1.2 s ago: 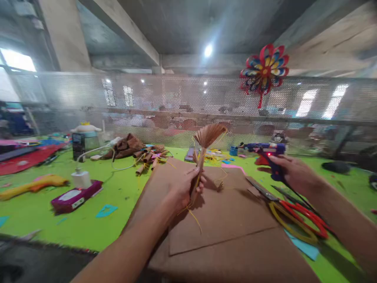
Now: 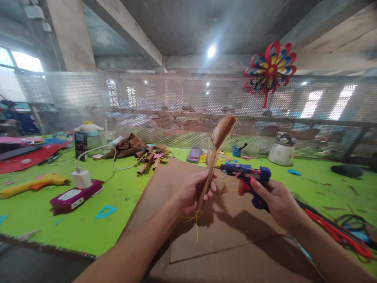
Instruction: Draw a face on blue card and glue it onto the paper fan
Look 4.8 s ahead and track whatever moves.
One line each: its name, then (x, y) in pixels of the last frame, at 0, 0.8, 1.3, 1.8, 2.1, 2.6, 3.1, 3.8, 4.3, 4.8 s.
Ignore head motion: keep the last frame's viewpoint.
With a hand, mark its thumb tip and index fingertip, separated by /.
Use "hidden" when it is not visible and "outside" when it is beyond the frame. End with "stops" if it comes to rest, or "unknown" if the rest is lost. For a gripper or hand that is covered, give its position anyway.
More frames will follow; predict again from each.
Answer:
brown pleated paper fan with stem: (214, 156) (216, 155) (216, 154) (217, 155) (217, 155) (217, 155) (215, 156) (212, 154) (207, 153) (208, 155)
blue hot glue gun: (250, 177) (250, 179) (254, 179) (257, 177) (256, 178) (260, 178) (261, 179) (274, 179) (290, 192) (290, 192)
left hand: (208, 172)/(216, 179) (210, 172)/(215, 178) (211, 172)/(216, 177) (211, 173)/(217, 179) (211, 173)/(217, 178) (211, 173)/(217, 179) (210, 172)/(216, 178) (208, 170)/(213, 176) (206, 170)/(210, 174) (206, 169)/(209, 176)
right hand: (250, 181)/(245, 194) (251, 183)/(246, 196) (252, 183)/(246, 196) (252, 182)/(248, 196) (253, 185)/(249, 198) (254, 183)/(250, 197) (253, 185)/(248, 195) (271, 183)/(272, 181) (240, 181)/(242, 186) (223, 179)/(224, 178)

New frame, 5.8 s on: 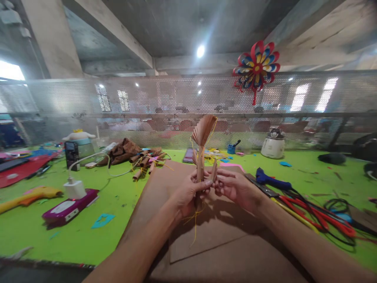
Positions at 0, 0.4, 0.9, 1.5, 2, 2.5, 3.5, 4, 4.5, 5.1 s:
brown pleated paper fan with stem: (201, 156) (212, 157) (220, 158) (221, 159) (220, 158) (218, 158) stops
small brown paper leaf: (214, 171) (224, 180) (231, 168) (229, 167) (228, 165) (227, 167) (226, 169) (226, 169) stops
left hand: (215, 184)/(209, 177) (219, 196)/(217, 187) (214, 183)/(219, 183) (216, 185)/(219, 189) (222, 184)/(223, 184) (219, 181)/(220, 189) (216, 178)/(215, 180) (218, 178)/(216, 182) (214, 179)/(214, 189) (213, 179)/(214, 187)
right hand: (218, 178)/(212, 178) (224, 189)/(219, 187) (230, 169)/(230, 171) (226, 171)/(226, 172) (223, 171)/(222, 174) (222, 172)/(221, 175) (221, 173)/(221, 175) (222, 174)/(221, 175) (220, 175)/(220, 177) (219, 176)/(219, 176)

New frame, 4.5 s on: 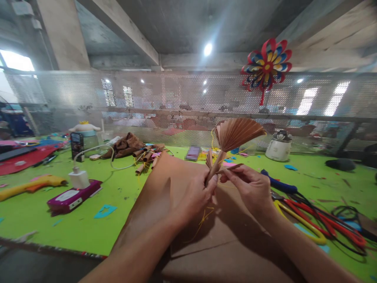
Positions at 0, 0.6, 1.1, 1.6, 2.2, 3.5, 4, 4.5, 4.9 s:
brown pleated paper fan with stem: (222, 156) (222, 157) (222, 157) (222, 156) (222, 156) (214, 148) (223, 152) (211, 148) (205, 143)
small brown paper leaf: (233, 167) (232, 168) (231, 168) (233, 167) (234, 168) (222, 158) (231, 166) (221, 157) (214, 154)
left hand: (218, 176)/(217, 187) (217, 177)/(217, 185) (217, 176)/(217, 185) (220, 181)/(218, 184) (226, 183)/(223, 180) (227, 188)/(216, 170) (234, 196)/(220, 175) (225, 182)/(211, 171) (219, 177)/(206, 168)
right hand: (225, 173)/(225, 174) (224, 174)/(224, 174) (224, 174)/(224, 174) (226, 173)/(225, 175) (227, 173)/(227, 174) (226, 171)/(225, 179) (215, 176)/(214, 180) (217, 186)/(222, 192) (217, 195)/(229, 199)

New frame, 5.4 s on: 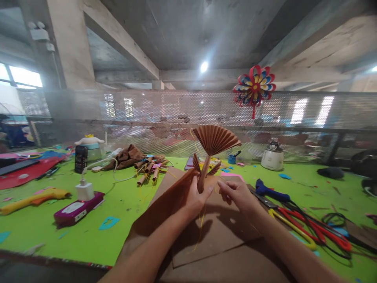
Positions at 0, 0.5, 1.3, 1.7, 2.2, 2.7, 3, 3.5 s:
right hand: (218, 182)/(223, 197) (217, 184)/(219, 192) (213, 188)/(213, 194) (217, 188)/(209, 196) (214, 190)/(213, 196) (214, 189)/(217, 195) (213, 191)/(210, 192) (216, 187)/(218, 192)

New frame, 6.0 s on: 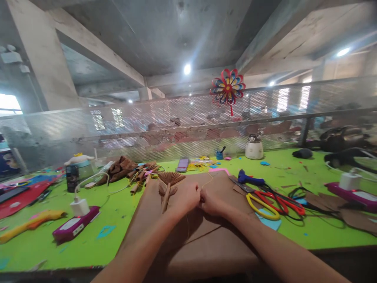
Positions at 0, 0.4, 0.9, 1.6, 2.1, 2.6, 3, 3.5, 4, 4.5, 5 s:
pink card: (218, 171) (218, 171) (218, 171) (218, 171) (218, 171) (218, 171) (217, 166) (220, 163) (221, 167) (217, 168) (217, 168)
left hand: (200, 186)/(197, 182) (201, 193)/(199, 189) (202, 195)/(200, 191) (199, 197)/(200, 200) (199, 198)/(201, 202) (199, 198)/(200, 201) (199, 198)/(200, 201) stops
right hand: (197, 204)/(194, 203) (199, 201)/(196, 203) (217, 205)/(216, 209) (230, 166)/(230, 163) (222, 169)/(223, 168) unknown

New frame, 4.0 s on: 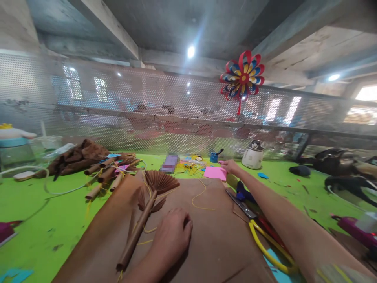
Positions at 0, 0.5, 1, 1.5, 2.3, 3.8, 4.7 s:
pink card: (215, 173) (210, 174) (210, 174) (211, 174) (218, 157) (221, 165) (226, 163)
right hand: (219, 166)/(219, 164) (215, 168)/(216, 165) (209, 167)/(210, 163) (215, 169)/(215, 166) (221, 154)/(221, 153) (228, 159)/(228, 159) (231, 155)/(231, 154)

